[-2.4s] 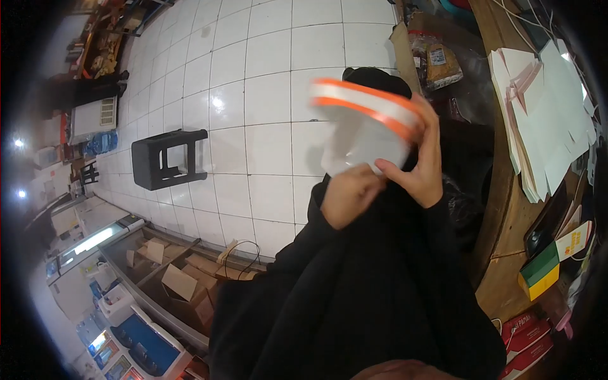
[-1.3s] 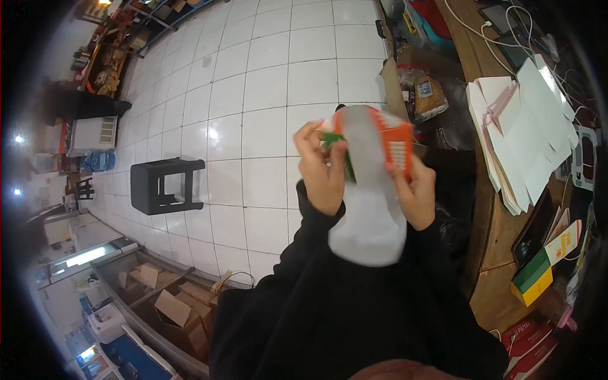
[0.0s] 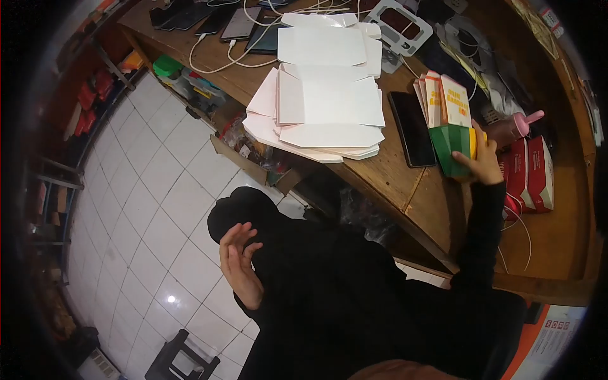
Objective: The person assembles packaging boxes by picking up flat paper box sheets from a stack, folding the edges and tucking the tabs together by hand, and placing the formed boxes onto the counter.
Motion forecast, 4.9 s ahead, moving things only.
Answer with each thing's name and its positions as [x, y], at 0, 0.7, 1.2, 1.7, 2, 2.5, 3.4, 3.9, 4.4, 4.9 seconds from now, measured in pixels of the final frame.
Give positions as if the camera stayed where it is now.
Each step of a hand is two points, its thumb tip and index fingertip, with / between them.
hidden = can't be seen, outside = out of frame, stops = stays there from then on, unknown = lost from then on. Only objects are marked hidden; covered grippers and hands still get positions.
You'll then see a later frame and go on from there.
orange, yellow, green and white paper box sheet: [459, 125] [440, 98] [434, 96] [422, 87] [450, 91] [334, 110] [256, 278] [240, 272] [181, 312] [193, 298]
stack of green, yellow and white printed box sheets: [448, 123] [432, 100] [428, 103] [425, 106] [449, 115] stops
left hand: [226, 244]/[237, 224] [239, 232]/[249, 219] [250, 234]/[258, 223] unknown
right hand: [458, 154]/[477, 122] [440, 120]/[446, 95] [419, 116]/[438, 108] [413, 102]/[413, 83] [409, 95]/[419, 61] [338, 128]/[317, 104] [271, 307]/[269, 299] [219, 266]/[230, 261] [226, 325]/[204, 312] [218, 289]/[207, 288]

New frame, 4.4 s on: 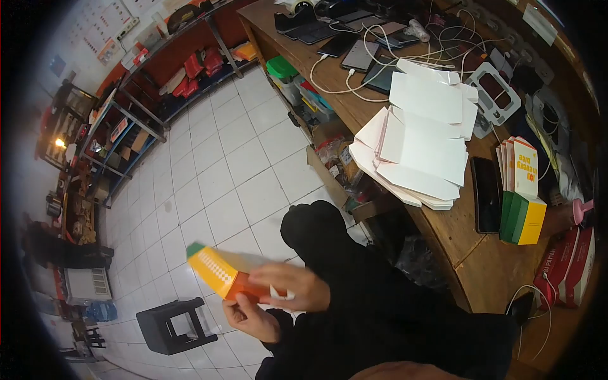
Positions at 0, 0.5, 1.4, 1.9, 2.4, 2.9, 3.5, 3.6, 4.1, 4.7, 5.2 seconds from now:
orange, yellow, green and white paper box sheet: [228, 276] [240, 270] [254, 277] [249, 262] [265, 242] [255, 256] [254, 273] [253, 272] [258, 266] [261, 242] [284, 221]
left hand: [242, 294]/[241, 287] [256, 282]/[251, 285] [286, 277]/[269, 268] [264, 279]/[261, 275] [303, 266]/[293, 259] [287, 262]/[284, 258] [289, 269]/[277, 261] [290, 270]/[277, 262] [298, 267]/[288, 259] [282, 235]/[275, 232] [322, 241]/[320, 242]
right hand: [267, 301]/[256, 281] [278, 270]/[271, 264] [286, 271]/[282, 265] [279, 273]/[265, 265] [308, 226]/[304, 216] [295, 248]/[292, 243] [291, 263]/[286, 261] [291, 265]/[286, 264] [305, 266]/[293, 262] [316, 270]/[310, 261] [330, 225]/[331, 225]

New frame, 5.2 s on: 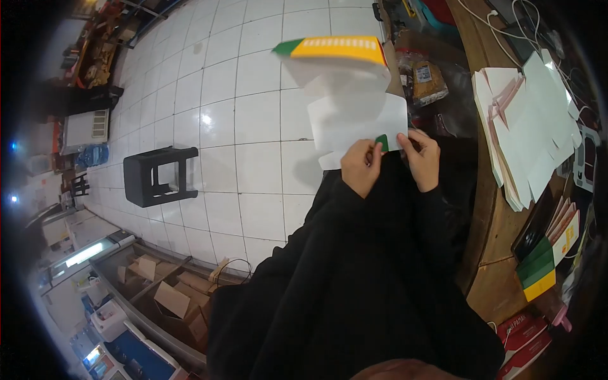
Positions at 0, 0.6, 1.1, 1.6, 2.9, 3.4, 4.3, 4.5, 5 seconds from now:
orange, yellow, green and white paper box sheet: [347, 100] [344, 108] [342, 113] [333, 112] [325, 158] [313, 145] [325, 162] [319, 160] [310, 169]
left hand: [380, 147]/[376, 147] [381, 151]/[376, 150] [378, 154]/[377, 152] [383, 162]/[379, 153] [300, 166]/[298, 163] [304, 169]/[301, 165] [346, 181]/[336, 171] stops
right hand: [399, 135]/[398, 136] [400, 153]/[406, 152] [402, 156]/[408, 154] [392, 161]/[397, 159] [348, 182]/[347, 174] [350, 182]/[350, 175] [362, 178]/[367, 173] [356, 177]/[361, 170] [352, 172]/[359, 166]

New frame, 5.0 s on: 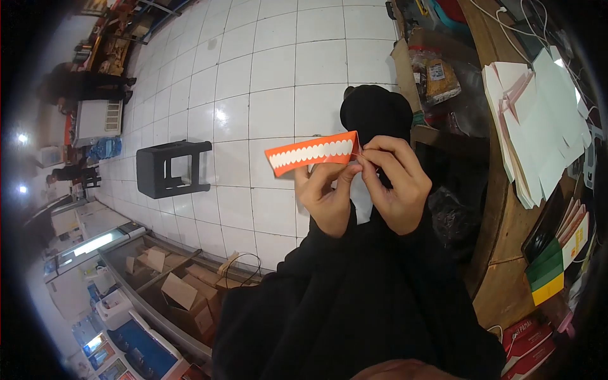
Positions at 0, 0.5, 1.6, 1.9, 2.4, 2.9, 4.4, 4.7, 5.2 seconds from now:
orange, yellow, green and white paper box sheet: [321, 155] [324, 156] [369, 141] [363, 146] [358, 156] [297, 148] [308, 156] [310, 166] [348, 125]
left hand: [359, 165]/[347, 160] [351, 166]/[343, 154] [396, 151]/[392, 140] [388, 151]/[387, 142] [356, 137]/[357, 131] [250, 150]/[252, 144] [352, 160]/[339, 140] [335, 175]/[337, 147] [379, 181]/[379, 158]
right hand: [363, 159]/[369, 152] [362, 163]/[368, 156] [402, 149]/[402, 144] [400, 151]/[398, 144] [355, 181]/[358, 144] [333, 180]/[346, 141] [370, 155]/[375, 149] [363, 164]/[361, 149] [385, 149]/[385, 121]

